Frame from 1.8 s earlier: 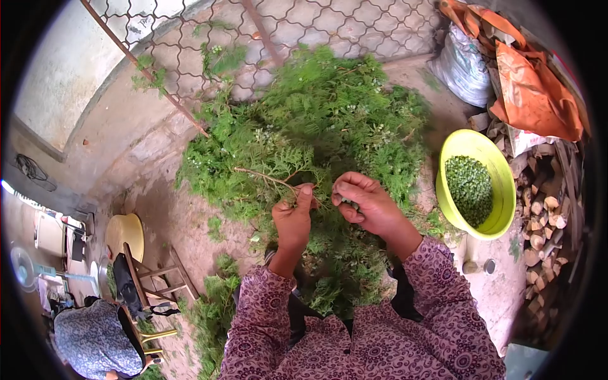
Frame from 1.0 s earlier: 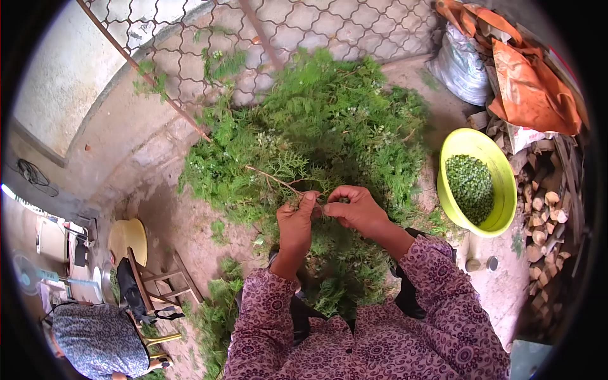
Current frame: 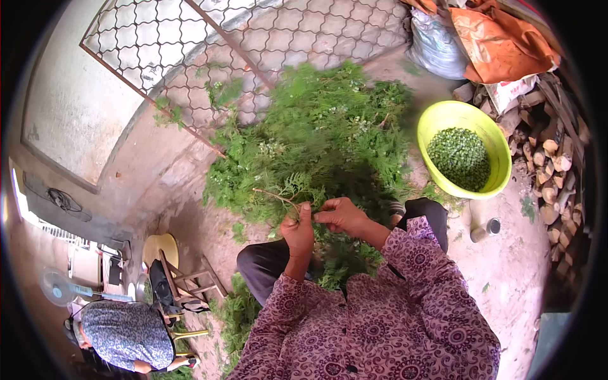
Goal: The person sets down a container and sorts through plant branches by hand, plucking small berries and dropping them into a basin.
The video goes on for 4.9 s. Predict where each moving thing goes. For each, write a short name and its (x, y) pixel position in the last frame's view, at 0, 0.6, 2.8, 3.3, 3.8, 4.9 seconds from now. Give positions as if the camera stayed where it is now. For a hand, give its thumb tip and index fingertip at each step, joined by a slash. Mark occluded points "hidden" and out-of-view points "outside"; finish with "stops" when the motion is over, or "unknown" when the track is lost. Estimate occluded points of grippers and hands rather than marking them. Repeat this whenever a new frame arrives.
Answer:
small cypress sprig with a bare brown stem: (289, 198) (310, 199) hidden hidden hidden hidden
left hand: (306, 207)/(309, 206) (327, 210)/(329, 209) unknown
right hand: (315, 216)/(320, 217) (339, 216)/(339, 223) unknown

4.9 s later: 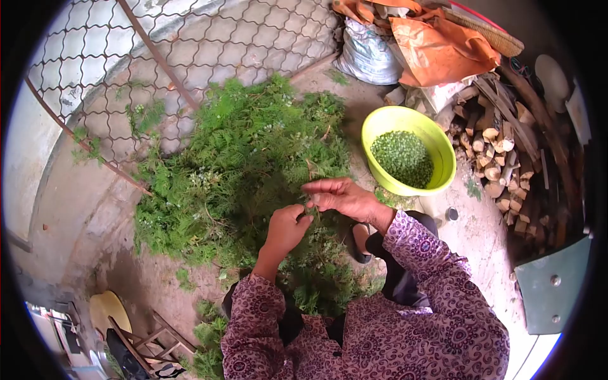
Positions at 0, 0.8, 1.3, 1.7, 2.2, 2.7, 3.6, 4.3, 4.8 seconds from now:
leafy green cypress branch: (283, 195) (274, 167) (269, 170) (265, 176) (250, 184) (256, 178) (254, 181) (253, 183) (251, 186)
left hand: (310, 218)/(302, 216) (280, 187)/(283, 181) (278, 186)/(281, 188) (266, 190)/(269, 193) (243, 193)/(245, 195) (266, 196)/(269, 196) (264, 198)/(267, 199) (268, 198)/(274, 200) (271, 198)/(274, 197)
right hand: (315, 198)/(306, 190) (296, 183)/(289, 175) (292, 199)/(288, 188) (283, 201)/(283, 200) (293, 187)/(289, 191) (275, 208)/(275, 207) (281, 180)/(280, 182) (280, 198)/(286, 196) (280, 209)/(284, 208)

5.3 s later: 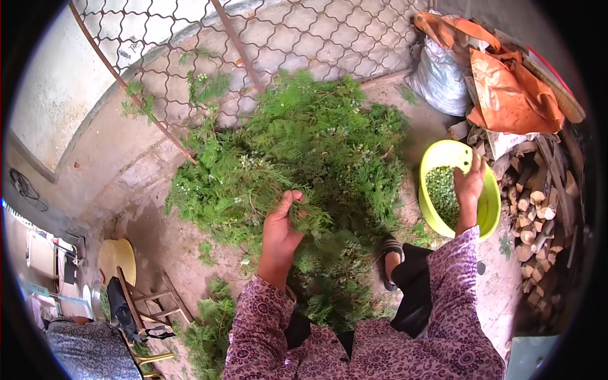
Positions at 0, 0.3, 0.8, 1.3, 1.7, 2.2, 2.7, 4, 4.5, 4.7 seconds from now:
leafy green cypress branch: (283, 195) (284, 193) (288, 193) (287, 194) (298, 192) (296, 194) (293, 196) (283, 197) (289, 199) (286, 193)
left hand: (286, 194)/(295, 196) (287, 190)/(296, 192) (294, 192)/(304, 192) (295, 193)/(303, 195) (324, 206)/(326, 209) (320, 208)/(321, 208) (303, 203)/(310, 203) (295, 202)/(297, 206) (307, 206)/(307, 205) (309, 208)/(310, 207)
right hand: (458, 166)/(471, 151) (406, 183)/(406, 171) (328, 230)/(322, 211) (326, 228)/(322, 215) (335, 220)/(334, 211) (324, 236)/(326, 230) (350, 205)/(348, 203) (341, 214)/(336, 212) (328, 223)/(322, 218) (331, 225)/(325, 221)

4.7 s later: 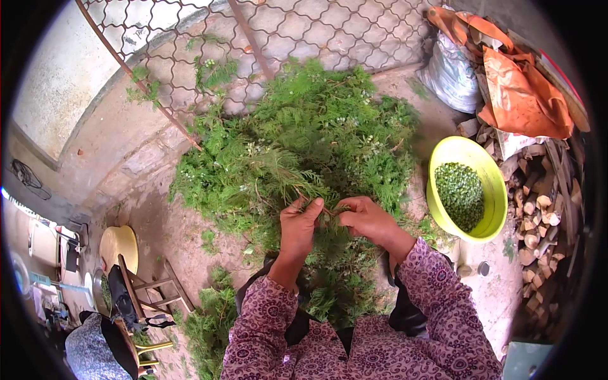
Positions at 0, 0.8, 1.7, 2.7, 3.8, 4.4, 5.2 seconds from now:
leafy green cypress branch: (295, 182) (299, 181) (309, 181) (304, 191) (315, 192) (316, 193) (304, 211)
left hand: (319, 200)/(319, 198) (320, 193)/(319, 199) (330, 200)/(331, 202) (306, 193)/(313, 199) (318, 196)/(320, 198) (320, 197)/(321, 199) (279, 180)/(287, 187)
right hand: (340, 218)/(335, 214) (339, 214)/(335, 209) (342, 215)/(344, 221) (338, 211)/(338, 206) (335, 214)/(333, 215) (340, 217)/(337, 213) (461, 157)/(467, 147)

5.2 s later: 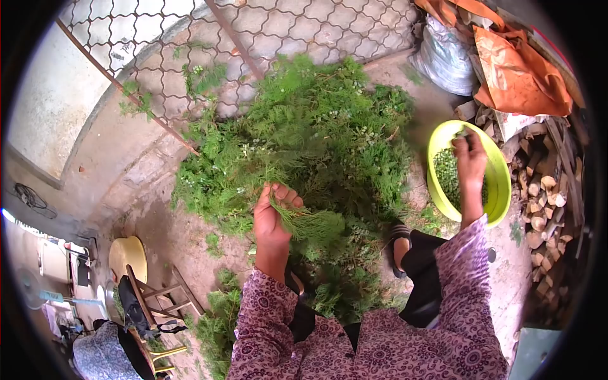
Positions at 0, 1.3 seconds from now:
left hand: (266, 182)/(274, 188) (206, 294)/(194, 285)
right hand: (456, 142)/(461, 131) (381, 202)/(385, 199)

